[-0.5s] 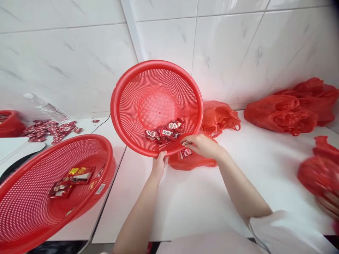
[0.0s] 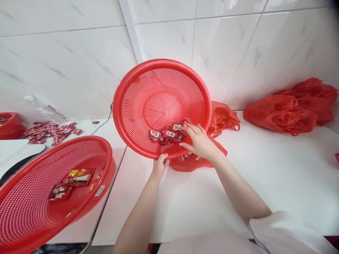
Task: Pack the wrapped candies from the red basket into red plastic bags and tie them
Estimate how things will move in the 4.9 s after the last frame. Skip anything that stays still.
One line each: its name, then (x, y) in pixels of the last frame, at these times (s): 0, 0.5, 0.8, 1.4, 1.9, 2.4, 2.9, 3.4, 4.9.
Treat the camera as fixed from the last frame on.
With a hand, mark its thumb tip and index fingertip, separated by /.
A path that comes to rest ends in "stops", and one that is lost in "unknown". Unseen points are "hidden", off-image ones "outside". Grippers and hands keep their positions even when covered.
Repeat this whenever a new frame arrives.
red plastic mesh basket: (162, 109) (177, 113) (183, 112) (153, 111) (150, 111) (160, 112) (178, 115) (165, 112) (155, 109)
handful of red wrapped candies: (174, 131) (181, 141) (184, 137) (195, 135) (190, 156) (192, 154) hidden hidden hidden
few red wrapped candies: hidden hidden hidden (175, 136) (175, 136) (175, 136) (181, 144) (191, 134) (195, 149)
left hand: (168, 155)/(163, 161) (171, 156)/(166, 164) (173, 157)/(166, 168) (161, 151)/(158, 162) (162, 151)/(158, 159) (164, 152)/(159, 163) (174, 157)/(174, 164) (168, 154)/(170, 162) (165, 151)/(163, 162)
right hand: (181, 143)/(181, 130) (183, 149)/(179, 136) (190, 142)/(182, 132) (201, 140)/(188, 130) (190, 159)/(189, 161) (191, 138)/(189, 140) (182, 148)/(177, 141) (189, 135)/(188, 131) (207, 121)/(205, 122)

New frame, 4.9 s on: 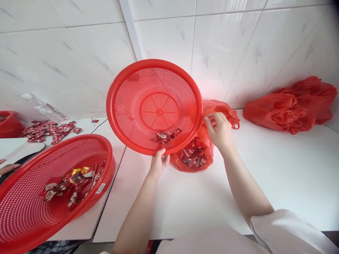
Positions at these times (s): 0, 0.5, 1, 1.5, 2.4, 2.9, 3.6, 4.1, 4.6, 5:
red plastic mesh basket: (155, 107) (183, 112) (193, 111) (192, 108) (159, 106) (140, 105) (142, 105) (140, 106) (144, 106) (161, 99)
handful of dark red wrapped candies: (164, 136) (175, 143) (173, 142) (181, 139) (195, 135) (196, 132) (196, 145) (198, 138) (195, 144) hidden
left hand: (165, 149)/(163, 160) (183, 158)/(186, 164) (190, 161)/(191, 174) (185, 160)/(187, 171) unknown
right hand: (207, 119)/(205, 120) (174, 151)/(172, 134) (170, 150)/(170, 136) (177, 143)/(175, 136) (196, 142)/(188, 133) (196, 138)/(191, 131) (197, 150)/(194, 147) (198, 140)/(196, 141) (195, 131)/(191, 135) (186, 135)/(185, 123)

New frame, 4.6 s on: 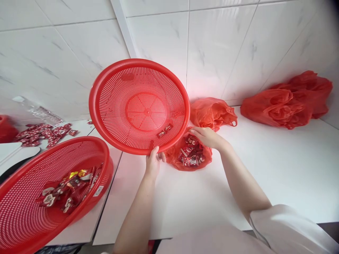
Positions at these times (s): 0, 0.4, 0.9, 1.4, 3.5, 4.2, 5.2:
red plastic mesh basket: (139, 107) (156, 99) (162, 102) (138, 105) (26, 220) (49, 194) (49, 194)
red plastic mesh basket: (52, 190) (52, 190) (52, 190) (52, 190) (145, 125) stops
red wrapped candy bar: (165, 131) (165, 131) (182, 143) (189, 141) hidden hidden hidden
left hand: (159, 146)/(158, 151) (174, 151)/(175, 146) (172, 149)/(173, 142) (160, 146)/(160, 146) (153, 145)/(162, 147) (168, 151)/(160, 148) (167, 154)/(169, 143)
right hand: (192, 130)/(189, 134) (183, 134)/(182, 123) (182, 144)/(177, 148) (190, 137)/(189, 139) (105, 190)/(109, 192) (166, 177)/(164, 180) (214, 155)/(209, 151)

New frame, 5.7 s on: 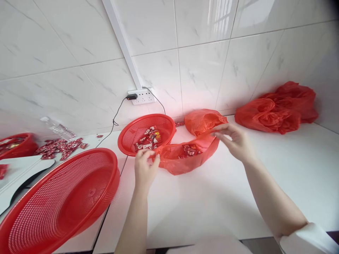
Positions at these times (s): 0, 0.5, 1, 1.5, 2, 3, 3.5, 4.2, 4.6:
red plastic bag of candies: (186, 155) (181, 166) (176, 166) (172, 159) (176, 170) (177, 170) (179, 156) (188, 170) (176, 164)
left hand: (159, 155)/(158, 156) (178, 153)/(169, 126) (175, 142)/(180, 151) (169, 139)/(170, 152) (174, 157)/(177, 167) (174, 164)/(176, 157) (170, 145)/(173, 149) (196, 161)/(201, 161) (175, 144)/(183, 152)
right hand: (215, 134)/(215, 131) (199, 135)/(198, 129) (187, 145)/(180, 145) (191, 163)/(189, 167) (183, 144)/(177, 136) (183, 150)/(181, 152) (191, 136)/(192, 142) (190, 149)/(184, 147) (193, 139)/(192, 142)

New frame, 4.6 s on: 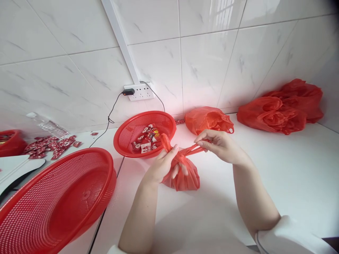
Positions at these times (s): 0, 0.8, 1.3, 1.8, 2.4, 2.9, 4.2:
red plastic bag of candies: (182, 173) (184, 170) (192, 167) (186, 159) (186, 161) (256, 163) (298, 153)
crumpled bundle of red plastic bags: (208, 121) (208, 121) (208, 121) (208, 121) (208, 121) (208, 121) (203, 135)
left hand: (178, 146)/(186, 155) (181, 149)/(189, 154) (173, 146)/(183, 143) (163, 145)/(169, 148) (166, 148)/(167, 143) (166, 151)/(168, 146) (179, 154)/(182, 150)
right hand: (199, 142)/(197, 144) (191, 145)/(185, 139) (209, 127)/(204, 130) (229, 114)/(220, 122) (186, 175)/(178, 162) (268, 157)/(253, 156) (214, 139)/(214, 135)

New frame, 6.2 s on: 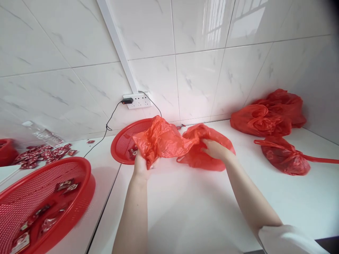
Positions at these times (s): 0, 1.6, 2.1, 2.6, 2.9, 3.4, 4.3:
red plastic mesh basket: (132, 141) (132, 141) (132, 141) (132, 141) (132, 141) (132, 141) (147, 129)
crumpled bundle of red plastic bags: (208, 147) (222, 126) stops
empty red plastic bag: (162, 141) (186, 166) (181, 169) (181, 176) (181, 183) (181, 183) (183, 185)
right hand: (203, 147)/(199, 143) (202, 143)/(198, 142) (190, 172)/(186, 174) (199, 169)/(198, 169) (197, 184)/(184, 173) (197, 186)/(184, 170) (180, 162)/(176, 160)

